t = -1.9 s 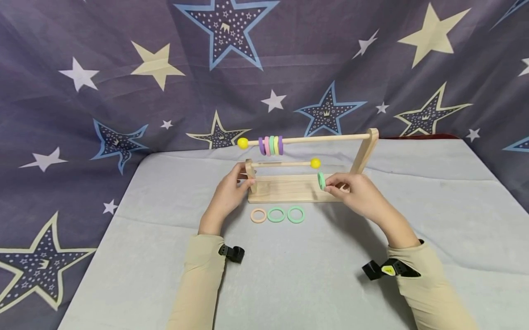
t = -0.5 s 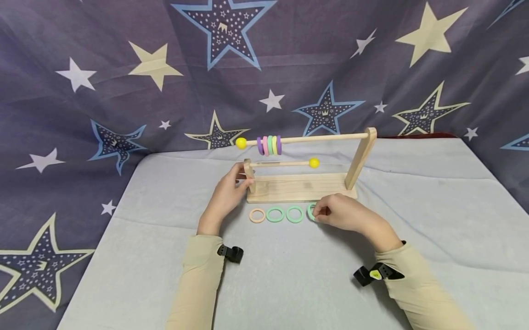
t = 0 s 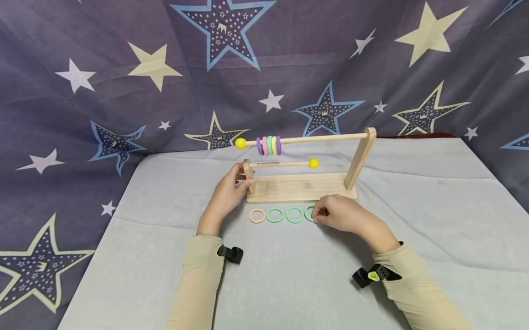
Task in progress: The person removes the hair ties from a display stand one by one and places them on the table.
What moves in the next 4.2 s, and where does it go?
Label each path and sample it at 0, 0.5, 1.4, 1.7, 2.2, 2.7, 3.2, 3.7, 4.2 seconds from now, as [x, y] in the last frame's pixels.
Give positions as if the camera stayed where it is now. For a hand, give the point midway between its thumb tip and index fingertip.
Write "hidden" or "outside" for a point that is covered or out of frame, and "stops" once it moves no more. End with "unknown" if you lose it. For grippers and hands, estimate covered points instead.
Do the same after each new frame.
right hand: [309, 218] [310, 217] [333, 190] [345, 181] [361, 167] [359, 162] [352, 159] stops

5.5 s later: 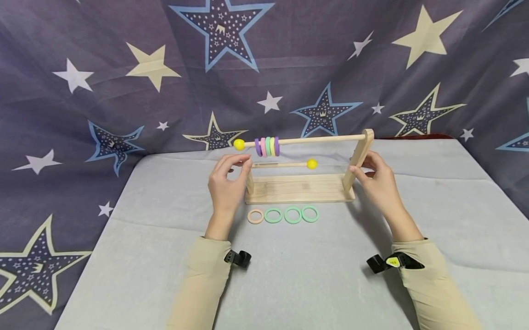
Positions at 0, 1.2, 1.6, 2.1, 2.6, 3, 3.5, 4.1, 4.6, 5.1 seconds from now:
purple hair tie: [258, 148] [259, 148] [262, 149] [262, 149] [251, 148] [248, 146] [236, 145] [239, 154] [253, 161] [273, 168]
left hand: [244, 158] [258, 158] [260, 158] [260, 159] [251, 157] [245, 155] [235, 154] [240, 158] [253, 167] [271, 176]

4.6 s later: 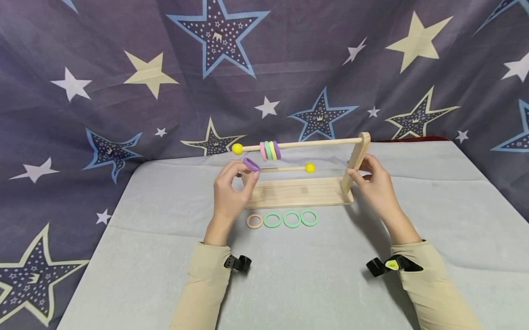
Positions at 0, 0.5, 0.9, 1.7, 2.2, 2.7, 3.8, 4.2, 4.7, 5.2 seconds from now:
purple hair tie: [251, 165] [272, 172] [290, 185] [315, 208] [329, 210] [331, 215] stops
left hand: [251, 171] [269, 180] [287, 193] [308, 217] [317, 217] [321, 221] [303, 196] [275, 180] [254, 167] [257, 160]

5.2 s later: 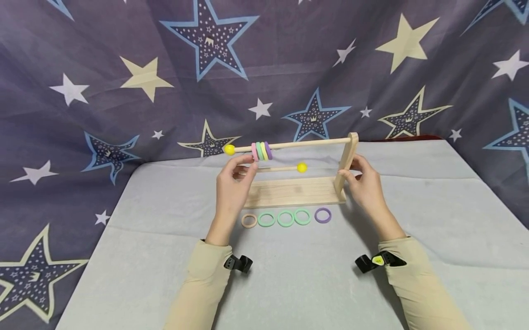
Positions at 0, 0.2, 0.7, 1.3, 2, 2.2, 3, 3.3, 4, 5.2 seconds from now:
pink hair tie: [255, 151] [255, 152] [255, 152] [245, 152] [232, 152] [231, 151] [224, 148] [221, 155] [231, 164] [264, 186]
left hand: [249, 160] [252, 160] [252, 159] [239, 159] [223, 158] [220, 158] [216, 155] [214, 161] [227, 170] [258, 194]

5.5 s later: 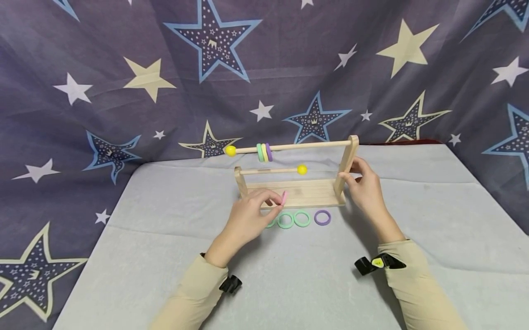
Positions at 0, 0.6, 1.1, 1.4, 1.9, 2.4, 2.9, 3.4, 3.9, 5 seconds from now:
pink hair tie: [283, 198] [304, 212] [321, 225] [325, 233] stops
left hand: [276, 205] [298, 219] [311, 228] [313, 232] [312, 234] [314, 227] [302, 205] [276, 183] [254, 167] [261, 163]

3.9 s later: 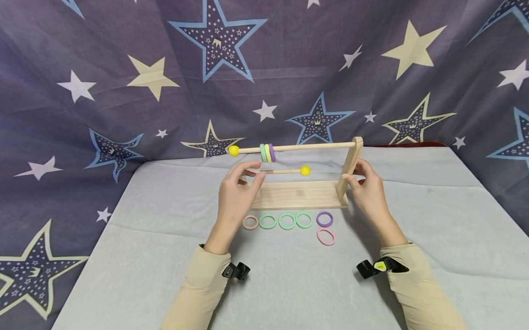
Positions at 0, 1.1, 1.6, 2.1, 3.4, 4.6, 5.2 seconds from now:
green hair tie: [263, 153] [266, 153] [262, 153] [255, 152] [233, 152] [228, 165] [248, 178]
left hand: [257, 168] [264, 163] [259, 162] [246, 161] [220, 160] [226, 173] [244, 186]

